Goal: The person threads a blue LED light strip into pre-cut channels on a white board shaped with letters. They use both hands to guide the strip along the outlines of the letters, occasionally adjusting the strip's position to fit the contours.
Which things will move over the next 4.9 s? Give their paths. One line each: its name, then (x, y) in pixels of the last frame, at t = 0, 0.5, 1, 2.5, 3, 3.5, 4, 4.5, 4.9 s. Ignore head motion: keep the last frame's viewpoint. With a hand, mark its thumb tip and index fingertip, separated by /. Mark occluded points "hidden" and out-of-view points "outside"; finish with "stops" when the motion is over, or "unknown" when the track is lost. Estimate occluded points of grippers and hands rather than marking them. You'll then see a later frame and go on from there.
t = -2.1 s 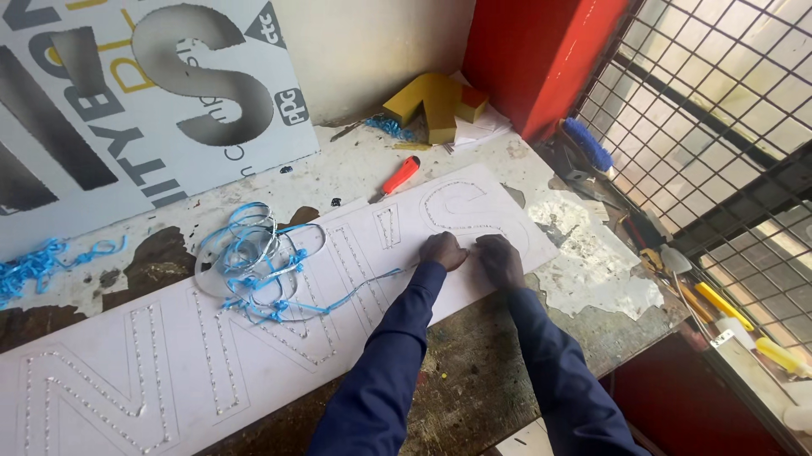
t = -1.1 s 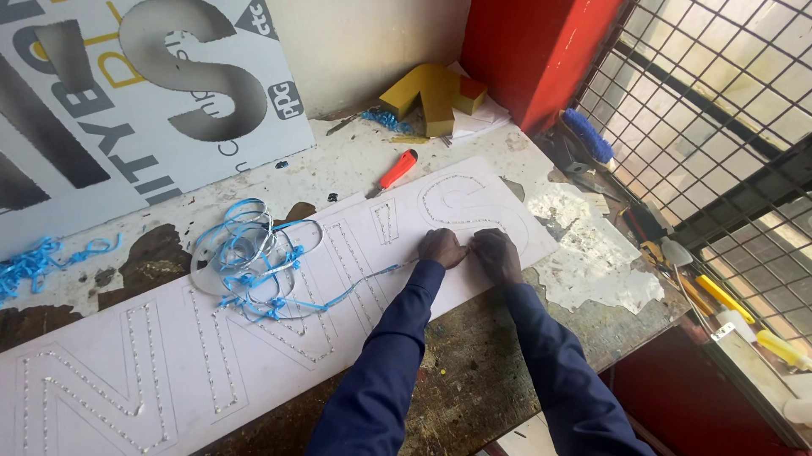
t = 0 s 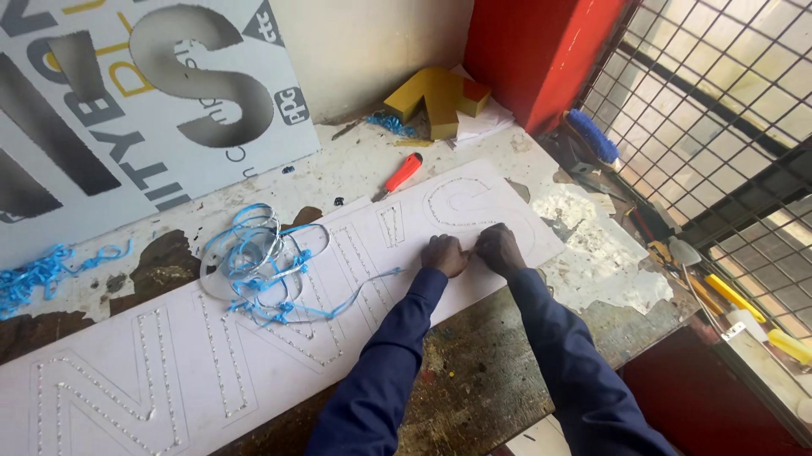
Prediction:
left hand: (471, 252)/(459, 255) (459, 253)/(449, 255) (461, 255)/(447, 251) (448, 251)/(451, 253) (464, 264)/(459, 259) (457, 260)/(464, 256) (448, 251)/(459, 242) (458, 257)/(466, 257) (458, 257)/(468, 261)
right hand: (475, 248)/(476, 244) (470, 249)/(476, 245) (470, 251)/(474, 245) (462, 251)/(465, 245) (462, 251)/(466, 246) (454, 263)/(462, 250) (463, 264)/(467, 251) (465, 266)/(470, 253) (467, 266)/(460, 255)

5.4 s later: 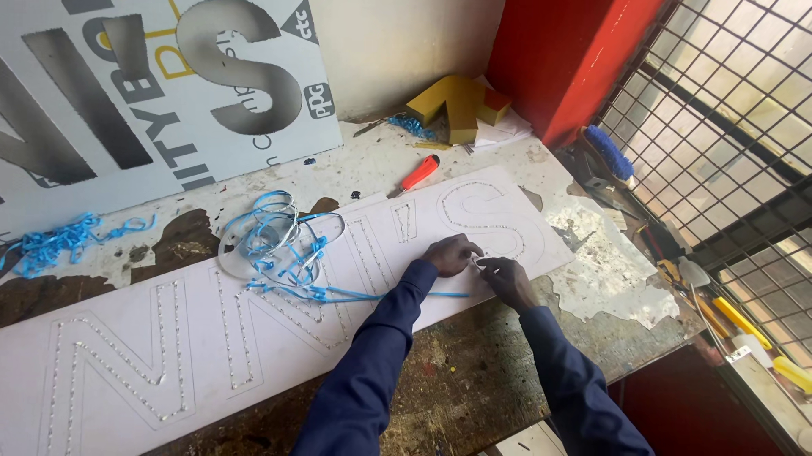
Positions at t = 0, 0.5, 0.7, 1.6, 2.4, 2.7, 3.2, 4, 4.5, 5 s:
left hand: (464, 258)/(480, 258) (472, 258)/(477, 259) (471, 255)/(477, 259) (470, 256)/(475, 258) (465, 256)/(468, 248) (466, 257)/(470, 252) (465, 270)/(475, 270) (481, 278)/(480, 263) (481, 280)/(480, 263) (487, 282)/(481, 259)
right hand: (481, 273)/(475, 262) (484, 273)/(483, 258) (484, 272)/(483, 259) (488, 269)/(485, 262) (490, 269)/(484, 263) (487, 265)/(485, 260) (485, 265)/(484, 260) (489, 267)/(488, 263) (506, 264)/(511, 267) (506, 266)/(512, 266)

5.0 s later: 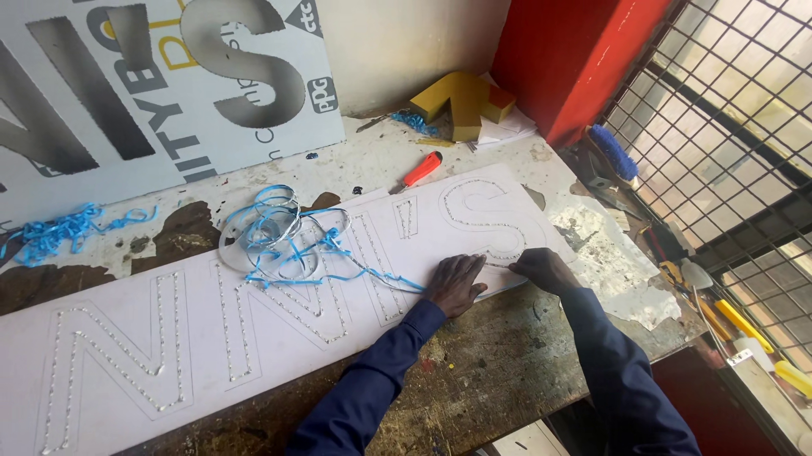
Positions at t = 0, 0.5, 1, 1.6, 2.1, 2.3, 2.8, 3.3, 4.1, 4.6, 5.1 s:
left hand: (490, 282)/(484, 259) (490, 287)/(484, 265) (492, 285)/(487, 265) (492, 293)/(494, 266) (499, 297)/(487, 264) (497, 292)/(487, 262) (497, 288)/(490, 261) (495, 275)/(487, 273) (488, 269)/(486, 263) (498, 269)/(488, 266) (499, 272)/(493, 264)
right hand: (510, 266)/(515, 267) (507, 267)/(513, 267) (509, 266)/(514, 266) (508, 267)/(513, 269) (508, 261)/(512, 265) (513, 264)/(515, 266) (521, 262)/(525, 262) (524, 266)/(526, 266) stops

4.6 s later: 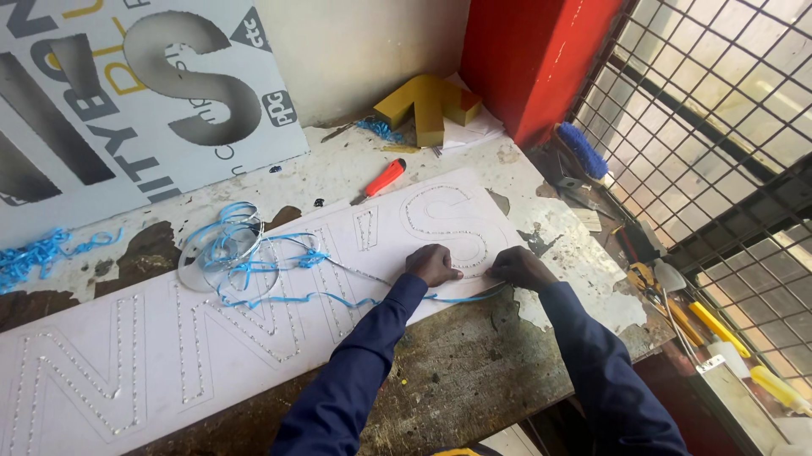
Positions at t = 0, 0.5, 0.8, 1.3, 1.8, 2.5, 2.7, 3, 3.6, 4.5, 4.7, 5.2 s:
left hand: (458, 274)/(448, 271) (463, 276)/(456, 268) (471, 276)/(465, 268) (469, 273)/(461, 262) (470, 272)/(463, 263) (480, 271)/(478, 273) (493, 243)/(491, 251) (501, 216)/(489, 186) (484, 271)/(489, 270) (487, 273)/(489, 273) (485, 273)/(486, 274) (486, 276)/(483, 261)
right hand: (490, 269)/(492, 269) (490, 271)/(493, 272) (489, 273)/(491, 273) (486, 270)/(488, 269) (516, 254)/(520, 249) (529, 231)/(527, 222) (517, 240)/(522, 222) (498, 253)/(504, 251) (513, 246)/(509, 243) stops

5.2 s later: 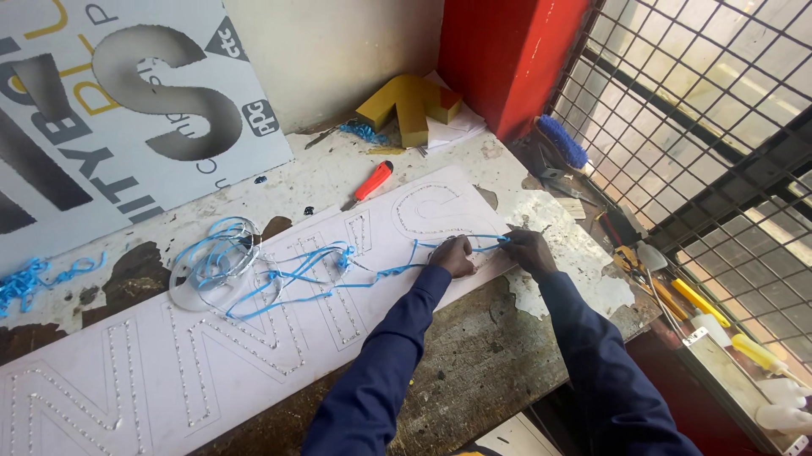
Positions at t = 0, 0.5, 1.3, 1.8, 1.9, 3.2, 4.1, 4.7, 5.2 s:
left hand: (475, 268)/(471, 254) (477, 269)/(470, 258) (482, 266)/(471, 256) (485, 261)/(471, 255) (485, 262)/(471, 255) (486, 269)/(483, 259) (484, 266)/(485, 259) (492, 258)/(498, 255) (502, 247)/(501, 230)
right hand: (500, 242)/(497, 235) (498, 244)/(497, 235) (498, 244)/(496, 235) (496, 243)/(496, 236) (494, 243)/(495, 236) (506, 200)/(507, 197) (497, 153)/(489, 119) (498, 265)/(495, 258) (489, 266)/(493, 264)

